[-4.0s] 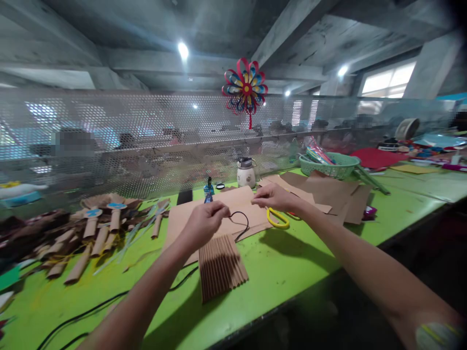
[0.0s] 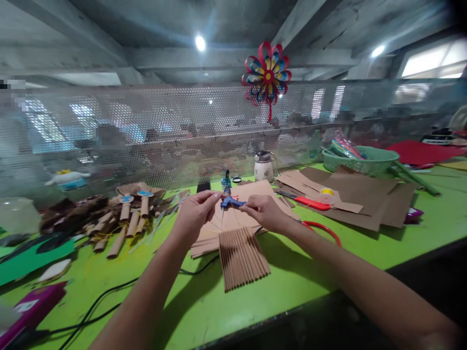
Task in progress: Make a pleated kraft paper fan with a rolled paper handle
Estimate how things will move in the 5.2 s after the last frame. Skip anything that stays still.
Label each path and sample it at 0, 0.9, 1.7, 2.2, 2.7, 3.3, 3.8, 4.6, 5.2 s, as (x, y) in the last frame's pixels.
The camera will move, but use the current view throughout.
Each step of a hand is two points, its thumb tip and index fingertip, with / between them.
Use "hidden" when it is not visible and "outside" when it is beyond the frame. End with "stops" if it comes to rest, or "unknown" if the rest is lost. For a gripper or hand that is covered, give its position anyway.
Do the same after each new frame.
yellow thread strands: (233, 198) (231, 207) (229, 214) (246, 220) (245, 203) (219, 198) (199, 192) (217, 193) (254, 213)
left hand: (223, 193)/(227, 198) (218, 191)/(222, 194) (212, 206)/(213, 205) (249, 219)/(250, 231) (246, 208)/(243, 218) (187, 183)/(189, 186) (135, 193)/(126, 192) (152, 204)/(148, 205) (259, 215)/(259, 221)
right hand: (241, 209)/(243, 214) (242, 222)/(241, 226) (248, 218)/(248, 224) (247, 219)/(248, 224) (255, 207)/(245, 202) (255, 207)/(254, 214) (275, 186)/(277, 191) (281, 178)/(282, 184) (250, 217)/(248, 224)

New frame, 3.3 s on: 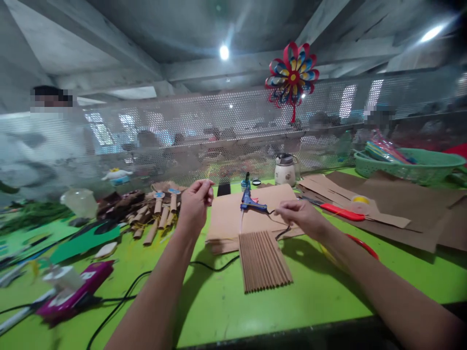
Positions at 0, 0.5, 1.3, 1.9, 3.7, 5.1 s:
red and yellow handled scissors: (349, 243) (349, 243) (349, 243) (349, 243) (334, 231) (311, 231)
yellow thread strands: (241, 198) (222, 192) (238, 193) (276, 216) (253, 198) (262, 208)
left hand: (212, 182)/(213, 185) (167, 189)/(160, 188) (180, 200)/(177, 201) (282, 218)/(280, 224) (250, 199)/(250, 201) (259, 209)/(259, 211)
right hand: (277, 210)/(276, 217) (300, 189)/(301, 195) (306, 181)/(306, 188) (272, 220)/(269, 226) (341, 241)/(331, 232) (314, 236)/(306, 226)

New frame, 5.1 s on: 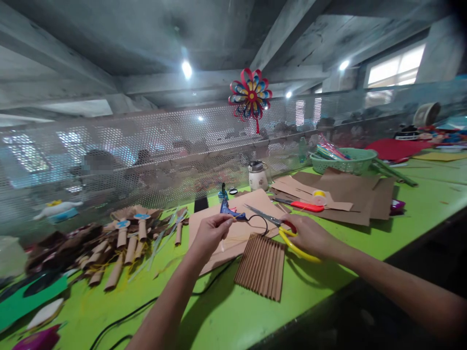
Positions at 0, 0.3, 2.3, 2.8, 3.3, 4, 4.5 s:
red and yellow handled scissors: (285, 230) (297, 215) (308, 221) stops
spool of yellow thread: (320, 196) (320, 196) (315, 196) (350, 126) (277, 190) (282, 194) (282, 194)
yellow thread strands: (239, 219) (223, 215) (252, 279) (255, 283) (255, 284) (250, 281) (251, 282)
left hand: (237, 220)/(237, 222) (222, 210)/(222, 210) (185, 266)/(185, 268) (186, 272)/(189, 274) (185, 268)/(186, 271) (165, 282)/(164, 287) unknown
right hand: (288, 234)/(281, 226) (298, 219)/(298, 212) (310, 195)/(309, 191) (334, 132)/(335, 126) (273, 189)/(273, 184) (263, 221)/(263, 224) (266, 229)/(267, 233)

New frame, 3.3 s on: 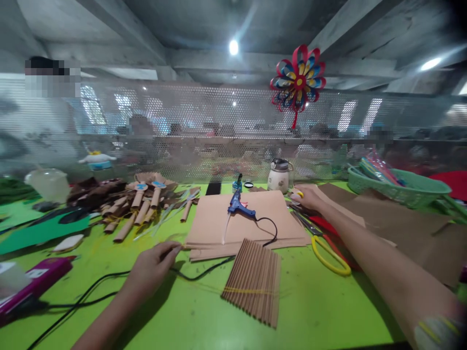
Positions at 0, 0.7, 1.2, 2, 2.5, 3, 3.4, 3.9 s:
blue hot glue gun: (238, 207) (238, 207) (238, 207) (238, 207) (238, 207) (238, 207) (235, 204) (280, 184)
spool of yellow thread: (297, 196) (303, 204) stops
left hand: (182, 248)/(183, 250) (161, 253)/(160, 257) unknown
right hand: (293, 194)/(294, 188) (274, 227)/(272, 230) (276, 238)/(275, 242) (280, 226)/(279, 233) (281, 226)/(280, 232) (265, 211)/(267, 213) (235, 211)/(237, 204) (270, 188)/(268, 187)

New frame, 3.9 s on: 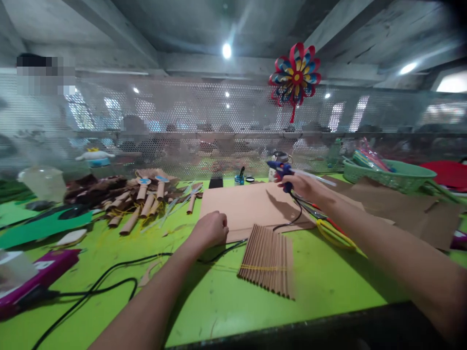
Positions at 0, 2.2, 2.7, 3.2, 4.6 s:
blue hot glue gun: (283, 172) (319, 191) (285, 198) hidden (286, 208)
pleated kraft paper: (268, 261) (255, 274) (252, 275) (252, 276) (246, 273)
left hand: (223, 228)/(225, 229) (262, 246)/(258, 248) (262, 244)/(260, 246) (262, 243)/(259, 246) (255, 247)/(257, 247)
right hand: (274, 176)/(272, 176) (321, 182)/(313, 189) (284, 190)/(280, 199) unknown

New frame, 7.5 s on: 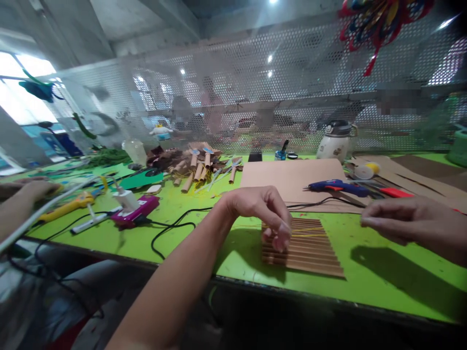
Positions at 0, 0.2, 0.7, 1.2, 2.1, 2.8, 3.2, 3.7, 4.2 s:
yellow thread strands: (306, 233) (306, 244) (306, 237) (306, 232) (307, 212) (302, 251) (298, 256) (299, 255) (296, 243)
left hand: (292, 236)/(293, 248) (300, 249)/(300, 265) (288, 234)/(280, 238) (292, 221)/(279, 229) (282, 213)/(270, 216) (261, 241)/(255, 245) (253, 235)/(247, 238) (249, 235)/(243, 238) (240, 228)/(233, 235)

